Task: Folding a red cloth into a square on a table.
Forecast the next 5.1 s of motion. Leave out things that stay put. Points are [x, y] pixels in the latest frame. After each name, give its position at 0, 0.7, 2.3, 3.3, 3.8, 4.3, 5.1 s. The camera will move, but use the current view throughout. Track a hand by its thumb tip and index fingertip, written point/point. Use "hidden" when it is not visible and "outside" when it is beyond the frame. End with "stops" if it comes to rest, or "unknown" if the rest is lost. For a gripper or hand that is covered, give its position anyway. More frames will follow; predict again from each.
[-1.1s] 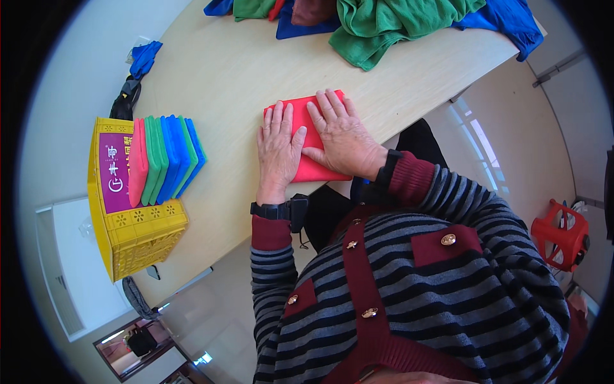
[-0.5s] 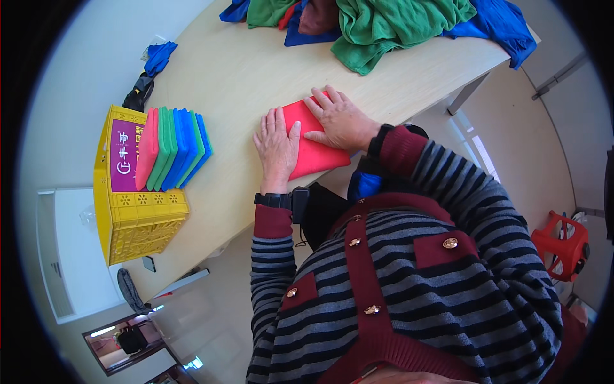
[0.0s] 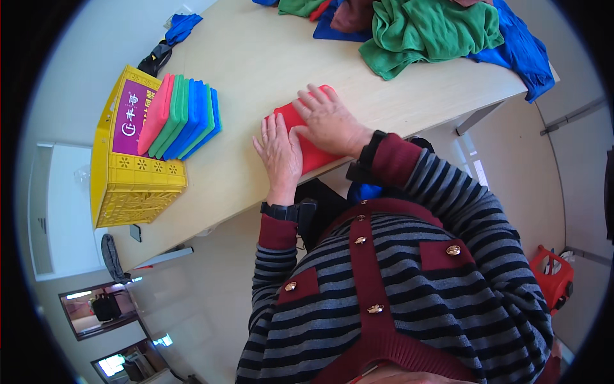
folded red cloth: [308, 132] [308, 132] [308, 132] [308, 132] [308, 132] [308, 132] [284, 179]
left hand: [294, 130]/[276, 115] [292, 131]/[276, 114] [298, 149]/[281, 131] [286, 156]/[271, 142] [300, 139]/[286, 121] [306, 139]/[292, 118] [267, 196]/[268, 184]
right hand: [297, 132]/[297, 102] [301, 127]/[304, 96] [302, 126]/[296, 102] [321, 125]/[322, 97] [314, 120]/[314, 92] [306, 119]/[306, 93] [295, 162]/[292, 132]

